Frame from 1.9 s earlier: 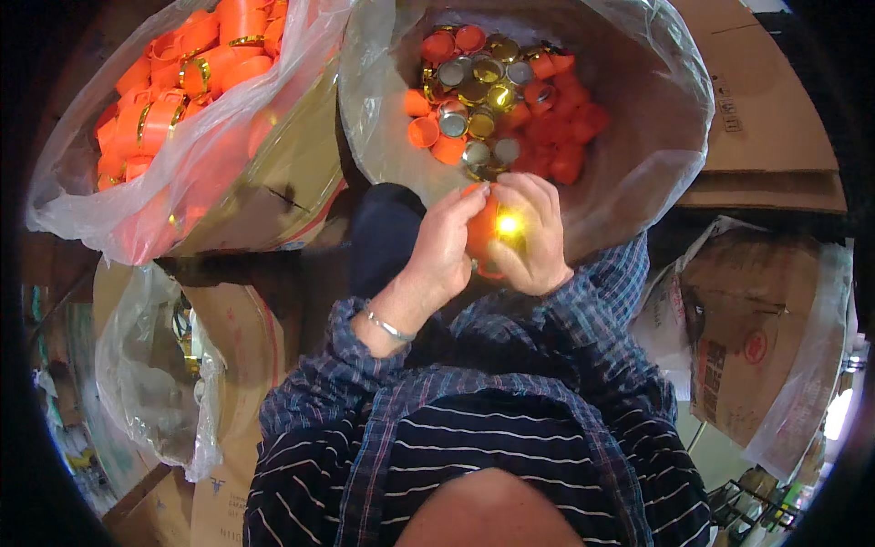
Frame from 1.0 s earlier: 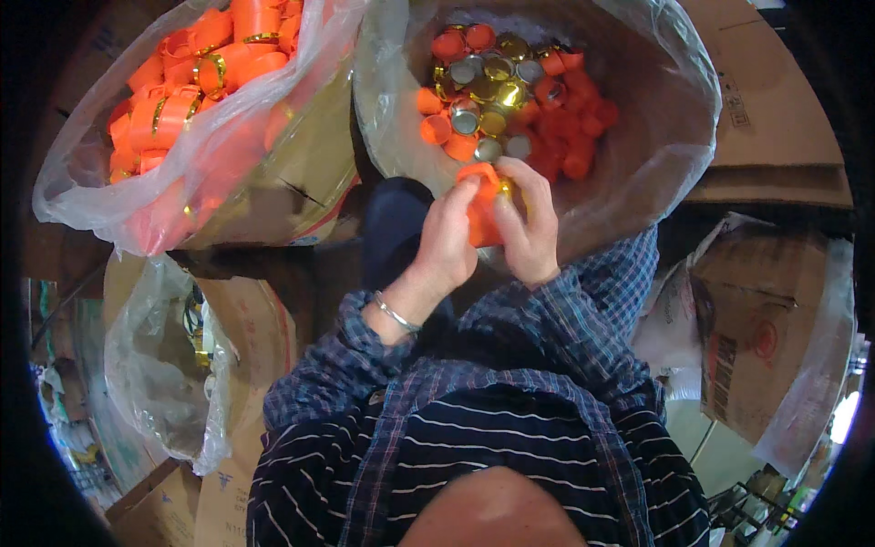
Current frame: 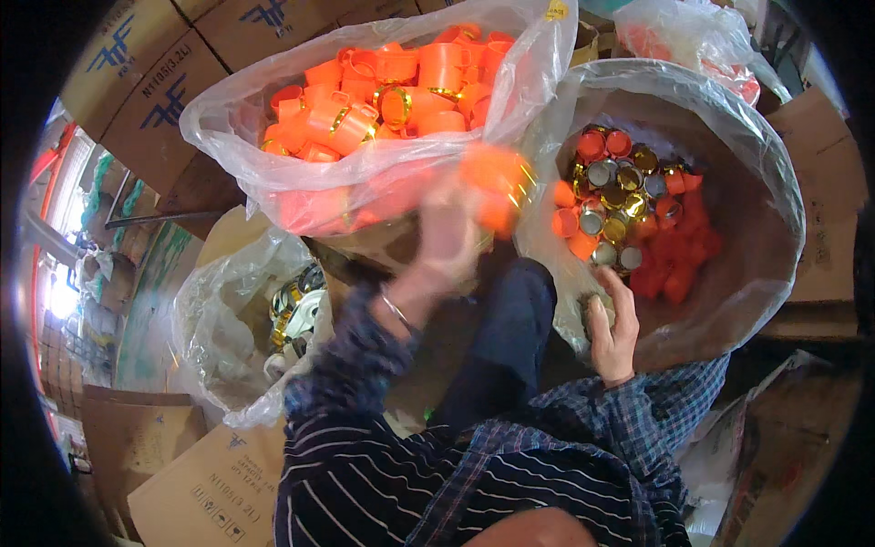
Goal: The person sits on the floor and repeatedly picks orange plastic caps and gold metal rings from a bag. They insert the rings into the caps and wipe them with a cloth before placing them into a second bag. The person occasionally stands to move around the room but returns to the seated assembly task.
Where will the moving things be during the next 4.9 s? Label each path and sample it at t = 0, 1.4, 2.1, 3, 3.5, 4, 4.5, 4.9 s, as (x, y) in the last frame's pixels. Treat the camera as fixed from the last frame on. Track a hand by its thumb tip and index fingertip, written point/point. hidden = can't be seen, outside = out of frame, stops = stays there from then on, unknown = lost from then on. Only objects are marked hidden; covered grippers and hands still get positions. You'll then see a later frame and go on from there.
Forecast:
orange plastic cap with handle: hidden (607, 246) (614, 242) (627, 308) (617, 330) (634, 305) (631, 303) (623, 305)
gold metal ring cover: hidden (626, 241) (648, 246) (642, 297) (632, 343) (654, 324) (659, 307) (652, 309)
left hand: (475, 196)/(478, 192) (610, 277)/(614, 269) (599, 221)/(605, 221) (624, 315)/(625, 309) (623, 356)/(623, 322) (643, 349)/(631, 293) (628, 292)/(635, 294) (625, 312)/(626, 301)
right hand: (594, 302)/(604, 275) (622, 267)/(616, 276) (641, 245)/(645, 232) (656, 306)/(652, 286) (645, 305)/(623, 306) (700, 277)/(659, 269) (658, 305)/(662, 282) (653, 294)/(641, 284)

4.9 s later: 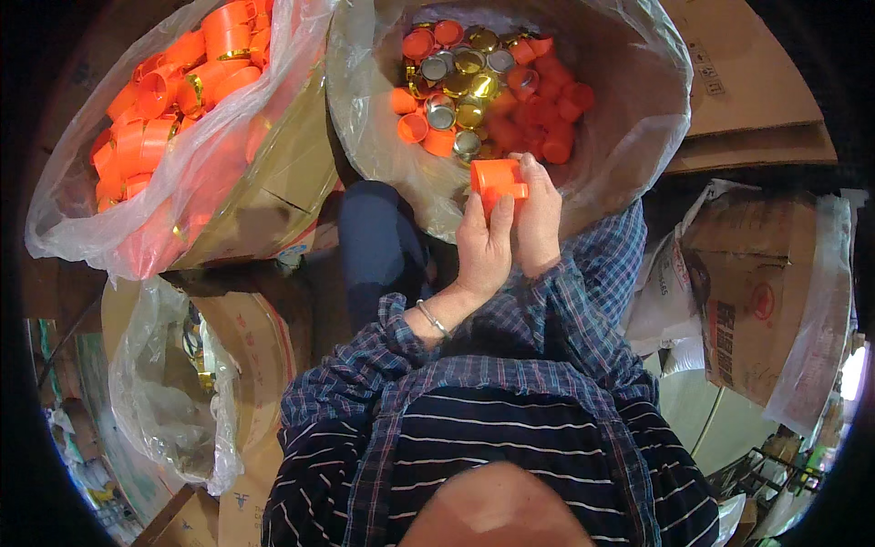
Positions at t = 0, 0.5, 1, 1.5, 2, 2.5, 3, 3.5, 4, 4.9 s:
orange plastic cap with handle: (496, 186) (481, 181) (480, 199) (469, 195) hidden hidden hidden (149, 94) stops
gold metal ring cover: (530, 179) (522, 185) (515, 190) (499, 187) hidden hidden hidden hidden hidden hidden
orange plastic cap with handle: hidden hidden hidden hidden hidden hidden (463, 172) (455, 143) (491, 180) (490, 218)
gold metal ring cover: hidden hidden hidden hidden (466, 140) (466, 140) (462, 132) (484, 147) (523, 176) (514, 212)
left hand: (499, 194)/(498, 182) (497, 188)/(490, 174) (467, 181)/(487, 174) (442, 165)/(468, 164) (242, 57)/(236, 55) (504, 202)/(497, 193) (471, 168)/(466, 151) (444, 112)/(443, 117) (487, 155)/(499, 148) (475, 185)/(497, 188)
right hand: (527, 163)/(511, 157) (513, 160)/(491, 154) (494, 190)/(504, 165) (473, 187)/(501, 156) (474, 221)/(480, 217) (525, 150)/(530, 146) (468, 142)/(462, 143) (491, 155)/(490, 147) (525, 176)/(540, 144) (502, 214)/(510, 181)

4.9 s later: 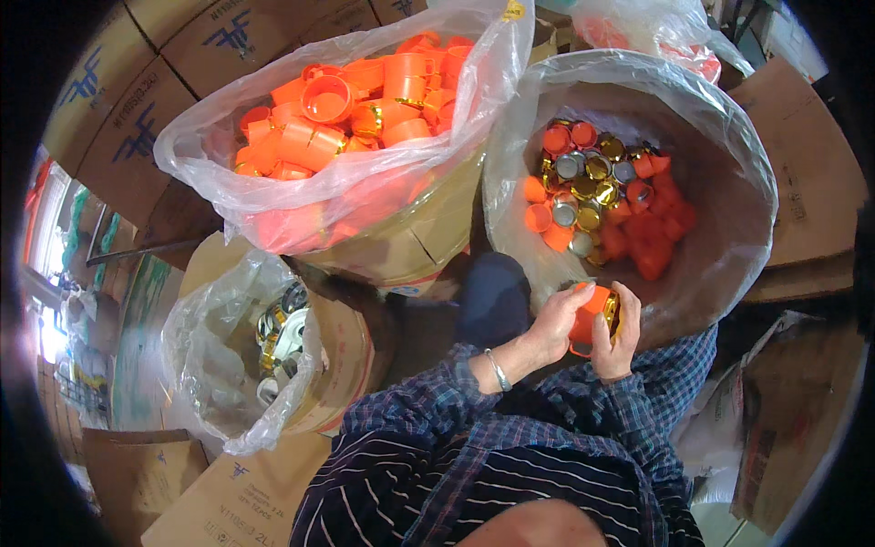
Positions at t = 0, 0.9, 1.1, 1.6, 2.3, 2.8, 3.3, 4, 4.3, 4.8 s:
orange plastic cap with handle: (588, 316) (602, 302) (600, 291) (587, 296) (327, 70) (365, 137) stops
gold metal ring cover: (611, 315) (625, 298) (618, 298) (531, 203) (358, 69) (368, 153) stops
orange plastic cap with handle: hidden hidden hidden hidden hidden hidden hidden hidden (636, 258) (603, 313)
gold metal ring cover: hidden hidden hidden hidden (598, 252) (598, 252) (606, 258) (616, 266) (619, 269) (637, 317)
left hand: (587, 283)/(603, 290) (584, 277)/(602, 287) (597, 287)/(602, 289) (586, 292)/(596, 288) (347, 74)/(317, 69) (603, 283)/(594, 283) (613, 309)/(607, 299) (610, 306)/(604, 295) (611, 295)/(606, 285) (610, 323)/(614, 305)
right hand: (603, 313)/(616, 286) (611, 299)/(615, 276) (625, 293)/(617, 269) (613, 283)/(608, 270) (570, 322)/(573, 315) (584, 283)/(587, 283) (584, 271)/(592, 260) (634, 256)/(635, 250) (624, 261)/(625, 260) (648, 289)/(641, 293)

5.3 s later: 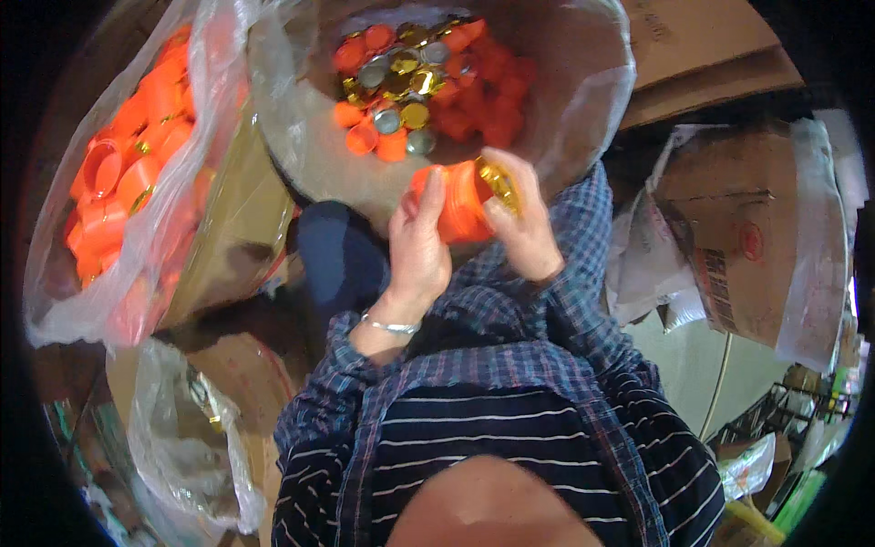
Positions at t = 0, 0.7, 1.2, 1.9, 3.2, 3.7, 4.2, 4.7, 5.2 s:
orange plastic cap with handle: (454, 201) (441, 201) (445, 195) (441, 185) hidden hidden hidden hidden hidden
gold metal ring cover: (499, 186) (472, 176) (469, 169) (465, 159) hidden hidden hidden hidden hidden
orange plastic cap with handle: hidden hidden hidden hidden hidden (506, 113) (446, 113) (438, 205) (437, 204)
gold metal ring cover: hidden hidden hidden hidden hidden (516, 111) (453, 102) (537, 155) (460, 196)
left hand: (424, 177)/(442, 171) (452, 216)/(444, 208) (454, 203)/(447, 194) (430, 176)/(438, 174) (441, 145)/(437, 149) (459, 159)/(453, 164) (393, 117)/(393, 118) (388, 177)/(422, 172) (399, 189)/(426, 184)
right hand: (485, 204)/(491, 161) (486, 176)/(456, 158) (479, 169)/(460, 157) (464, 169)/(449, 155) (459, 187)/(462, 185) (504, 121)/(511, 116) (453, 113)/(456, 113) (541, 154)/(523, 137) (456, 204)/(458, 164)

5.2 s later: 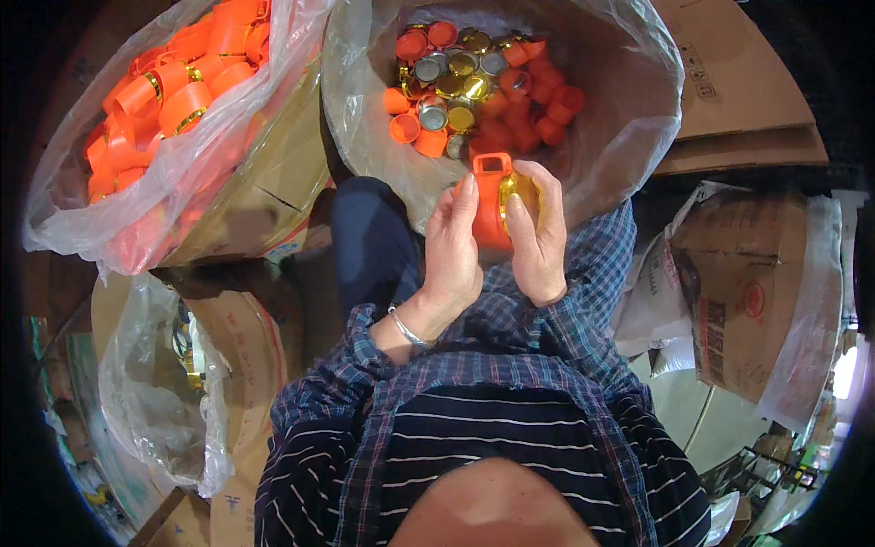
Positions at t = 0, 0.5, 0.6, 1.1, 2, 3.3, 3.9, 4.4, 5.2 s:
orange plastic cap with handle: (491, 202) (496, 196) (493, 192) (483, 191) (469, 205) hidden hidden hidden hidden
orange plastic cap with handle: hidden hidden hidden hidden hidden hidden (482, 156) (477, 162) (468, 139)
left hand: (460, 179)/(484, 181) (504, 213)/(498, 208) (488, 193)/(490, 194) (474, 179)/(486, 182) (467, 188)/(483, 191) (484, 158)/(477, 157) (489, 189)/(480, 176) (479, 166)/(456, 131) (472, 133)/(456, 130)
right hand: (509, 207)/(518, 170) (529, 183)/(505, 166) (520, 183)/(513, 165) (504, 185)/(515, 167) (494, 191)/(500, 185) (451, 273)/(449, 268) (473, 167)/(481, 159) (477, 143)/(466, 154) (485, 160)/(492, 156)

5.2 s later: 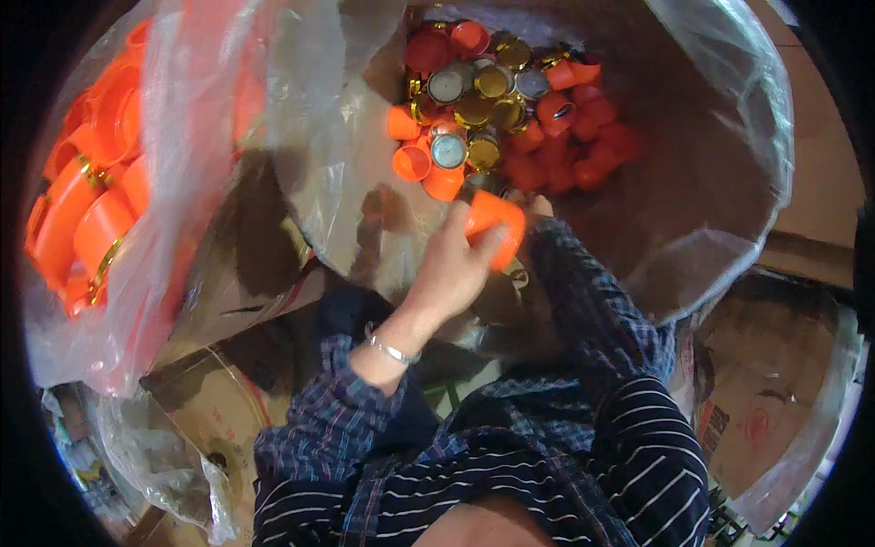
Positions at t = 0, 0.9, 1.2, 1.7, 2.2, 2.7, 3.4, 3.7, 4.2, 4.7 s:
orange plastic cap with handle: (495, 228) (512, 351) (494, 356) (488, 348) (491, 348) (497, 334) hidden (103, 88) (103, 88) hidden
gold metal ring cover: hidden (566, 374) (525, 380) (526, 372) (518, 376) (535, 373) hidden (63, 148) (63, 148) hidden
left hand: (503, 231)/(479, 213) (513, 424)/(512, 398) (485, 358)/(498, 347) (480, 357)/(490, 349) (478, 338)/(493, 338) (463, 351)/(479, 343) unknown
right hand: (507, 202)/(515, 195) (552, 405)/(575, 353) (513, 392)/(538, 362) (515, 366)/(540, 333) (501, 376)/(514, 364) (501, 377)/(547, 346) (449, 393)/(452, 380) (442, 390)/(449, 373) (457, 389)/(466, 372) (461, 352)/(466, 334)

